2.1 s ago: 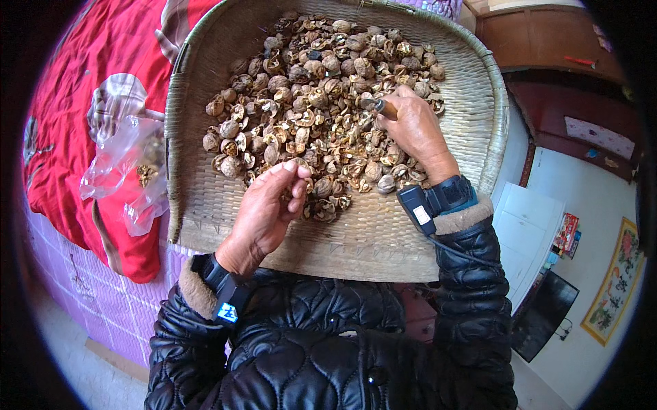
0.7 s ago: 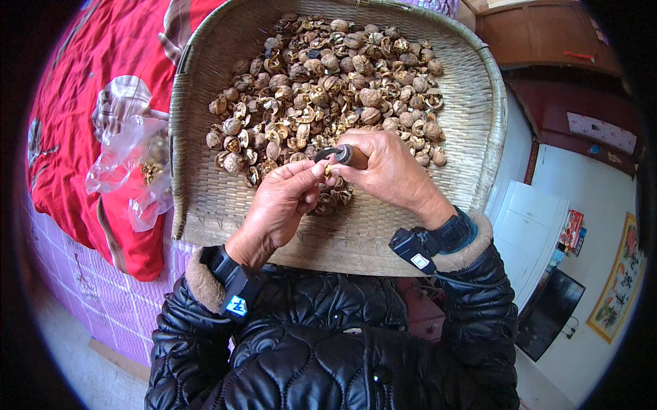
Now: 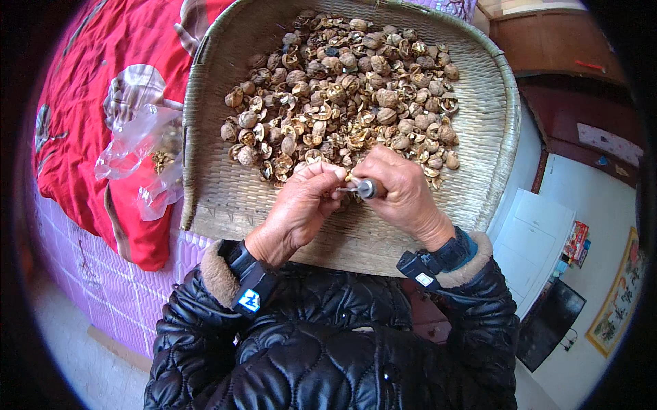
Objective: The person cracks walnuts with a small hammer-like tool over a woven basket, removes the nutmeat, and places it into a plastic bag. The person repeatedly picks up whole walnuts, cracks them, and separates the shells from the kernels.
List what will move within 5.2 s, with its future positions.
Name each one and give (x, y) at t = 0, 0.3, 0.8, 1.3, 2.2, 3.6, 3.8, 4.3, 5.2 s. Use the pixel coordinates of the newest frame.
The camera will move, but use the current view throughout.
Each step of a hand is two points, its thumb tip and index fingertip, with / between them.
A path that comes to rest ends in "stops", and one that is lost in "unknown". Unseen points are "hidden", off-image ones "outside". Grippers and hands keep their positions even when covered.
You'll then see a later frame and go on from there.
wooden-handled curved knife: (368, 188) (372, 180) (378, 175) (320, 144) (323, 122) (394, 126) (390, 138) (359, 133) (394, 117)
handful of walnut kernels: hidden hidden (328, 192) hidden hidden (314, 197) (321, 190) (304, 201) (323, 195)
left hand: (338, 170)/(340, 174) (340, 167)/(344, 174) (332, 161)/(345, 173) (327, 170)/(340, 188) (315, 165)/(326, 180) (312, 161)/(335, 174) (310, 158)/(340, 170) (314, 164)/(324, 180) (328, 164)/(347, 177)
right hand: (362, 187)/(363, 177) (359, 185)/(362, 174) (354, 184)/(354, 177) (339, 145)/(317, 130) (339, 125)/(332, 123) (373, 150)/(365, 144) (373, 157)/(364, 149) (369, 139)/(369, 138) (378, 132)/(383, 133)

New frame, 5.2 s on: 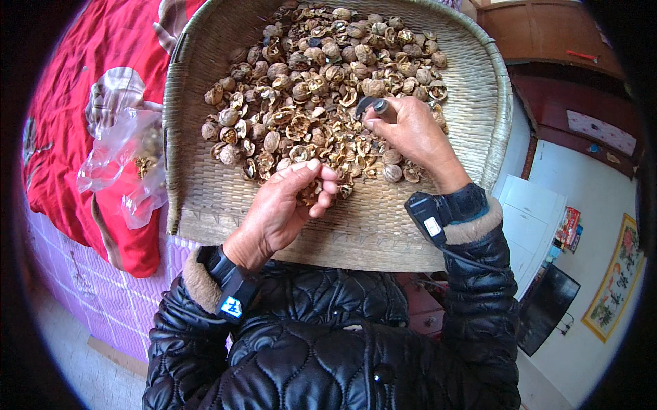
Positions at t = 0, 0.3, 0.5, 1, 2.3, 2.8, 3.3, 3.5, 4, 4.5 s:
wooden-handled curved knife: (381, 108) (349, 131) (348, 128) (385, 132) (350, 139) (383, 125) (373, 125) (356, 133) (361, 125) (362, 171)
handful of walnut kernels: (309, 192) (302, 199) (299, 197) (309, 189) (287, 187) (303, 191) (305, 188) (297, 190) (283, 187) (260, 179)
left hand: (313, 160)/(333, 172) (314, 165)/(328, 178) (311, 163)/(326, 177) (310, 157)/(333, 166) (294, 151)/(309, 166) (309, 158)/(328, 167) (306, 153)/(329, 166) (302, 155)/(317, 169) (290, 157)/(306, 155) (264, 151)/(278, 141)
right hand: (364, 124)/(370, 125) (364, 130)/(362, 126) (363, 128)/(366, 125) (368, 151)/(358, 144) (366, 137)/(366, 138) (365, 144)/(363, 139) (361, 142)/(359, 142) (368, 138)/(364, 135) (372, 132)/(362, 128) (379, 165)/(365, 161)

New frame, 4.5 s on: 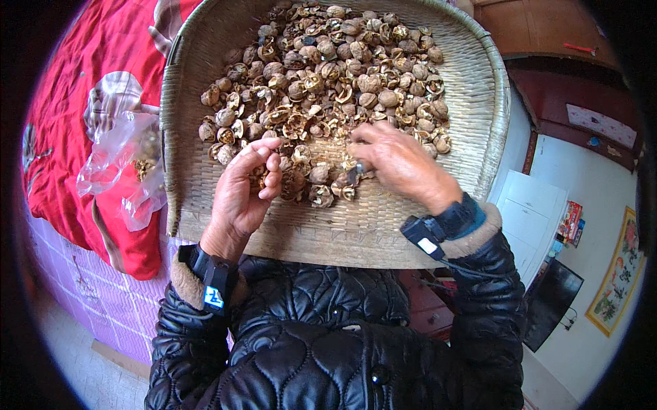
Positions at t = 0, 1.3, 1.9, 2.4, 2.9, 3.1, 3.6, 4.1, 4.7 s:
wooden-handled curved knife: (360, 168) (377, 113) (376, 129) (385, 130) (388, 141) (389, 134) (288, 120) (372, 144) (290, 129)
handful of walnut kernels: (258, 178) (289, 187) (275, 180) (124, 218) (140, 172) stops
left hand: (261, 150)/(275, 140) (299, 160)/(315, 151) (250, 137)/(301, 130) (132, 168)/(154, 168) (137, 161)/(141, 170) (129, 157)/(132, 150) (142, 176)/(158, 176) (276, 150)/(281, 133) (236, 173)/(242, 163)
right hand: (377, 161)/(363, 158) (353, 136)/(349, 132) (341, 148)/(333, 137) (350, 144)/(341, 134) (356, 155)/(346, 145) (360, 149)/(351, 141) (307, 122)/(290, 114) (390, 140)/(384, 142) (308, 130)/(301, 124)

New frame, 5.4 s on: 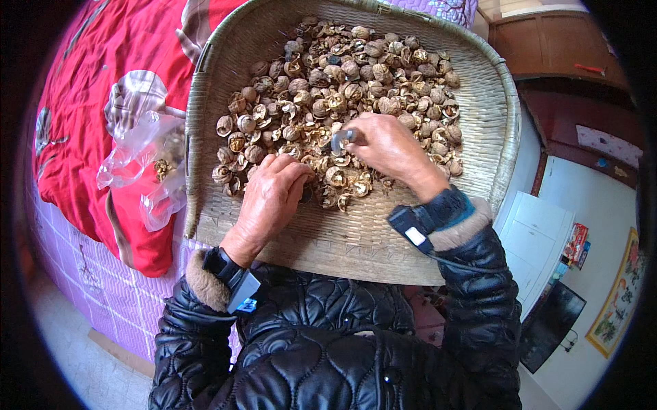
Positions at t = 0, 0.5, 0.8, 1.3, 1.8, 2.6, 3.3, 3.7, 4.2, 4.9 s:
wooden-handled curved knife: (348, 136) (370, 131) (371, 154) (384, 161) (367, 163) (382, 157) (349, 165) (347, 168) (378, 158) (349, 186)
cracked walnut piece: hidden (342, 148) (335, 167) (338, 168) (338, 168) (325, 166) (326, 179) (330, 177) (335, 175) (324, 184)
left hand: (301, 178)/(306, 172) (310, 167)/(315, 157) (328, 172)/(336, 158) (322, 173)/(332, 154) (333, 178)/(333, 164) (312, 165)/(319, 151) (326, 176)/(333, 161) (331, 176)/(334, 169) (315, 163)/(327, 165) (324, 190)/(334, 151)
right hand: (349, 147)/(350, 141) (351, 149)/(346, 145) (344, 171)/(341, 162) (356, 167)/(345, 159) (344, 176)/(347, 168) (356, 163)/(349, 158) (340, 173)/(346, 162) (340, 179)/(347, 167) (348, 174)/(352, 172) (346, 195)/(340, 174)

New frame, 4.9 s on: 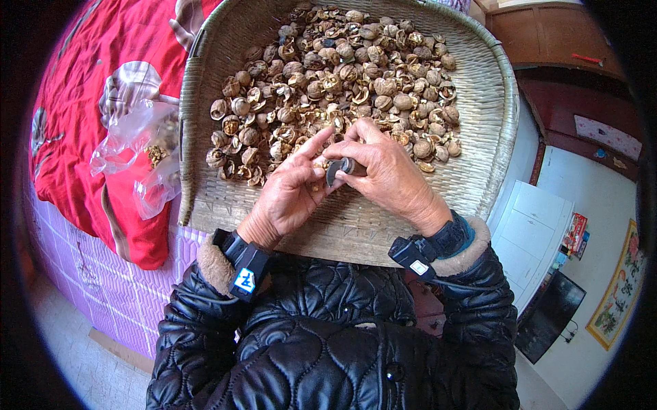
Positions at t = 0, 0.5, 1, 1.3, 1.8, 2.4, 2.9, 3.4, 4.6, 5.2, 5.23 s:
wooden-handled curved knife: (346, 166) (400, 142) (352, 152) (349, 144) (340, 128) (356, 139) (361, 148) (370, 154) (322, 117) (320, 124) (322, 126)
cracked walnut piece: hidden hidden hidden hidden hidden (326, 158) (328, 162) (340, 171) hidden hidden hidden
small handful of walnut kernels: (316, 186) (292, 164) hidden hidden hidden hidden hidden hidden hidden hidden hidden
left hand: (320, 170)/(330, 131) (290, 169)/(303, 125) (259, 153)/(270, 130) (271, 158)/(284, 138) (283, 151)/(294, 141) (321, 157)/(330, 158) (330, 165)/(334, 184) (342, 175)/(350, 181) (309, 157)/(320, 172) (296, 148)/(313, 154) (294, 147)/(310, 154)
right hand: (343, 175)/(337, 154) (397, 150)/(395, 138) (359, 157)/(354, 149) (352, 149)/(347, 142) (330, 140)/(335, 135) (330, 149)/(329, 154) (333, 154)/(328, 155) (343, 155)/(338, 164) (329, 114)/(324, 114) (329, 124)/(326, 111) (329, 127)/(328, 114)

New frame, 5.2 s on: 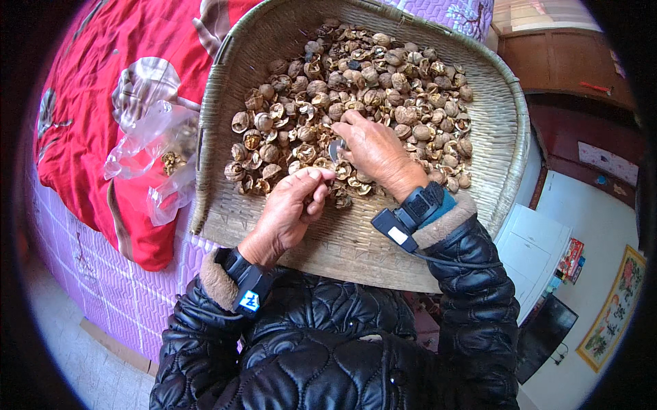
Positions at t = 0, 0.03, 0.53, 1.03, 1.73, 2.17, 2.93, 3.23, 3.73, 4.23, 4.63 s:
wooden-handled curved knife: (339, 146) (340, 147) (436, 153) (357, 146) (391, 181) (399, 187) (390, 170) (377, 150) (351, 144) (383, 195) (297, 160)
small handful of walnut kernels: hidden hidden hidden hidden (334, 202) (334, 208) (335, 218) (317, 213) (316, 226) hidden hidden
left hand: (316, 169)/(332, 177) (314, 168)/(329, 176) (313, 166)/(326, 172) (313, 164)/(327, 169) (336, 174)/(354, 181) (340, 182)/(355, 176) (341, 195)/(340, 159) (306, 165)/(336, 154) (334, 209)/(352, 202) (293, 184)/(305, 175) (296, 192)/(307, 183)
right hand: (347, 146)/(345, 133) (347, 149)/(348, 137) (445, 156)/(442, 149) (367, 137)/(366, 138) (362, 195)/(352, 180) (371, 194)/(365, 191) (374, 172)/(373, 160) (368, 155)/(361, 145) (350, 145)/(332, 127) (389, 192)/(379, 185) (306, 154)/(305, 148)

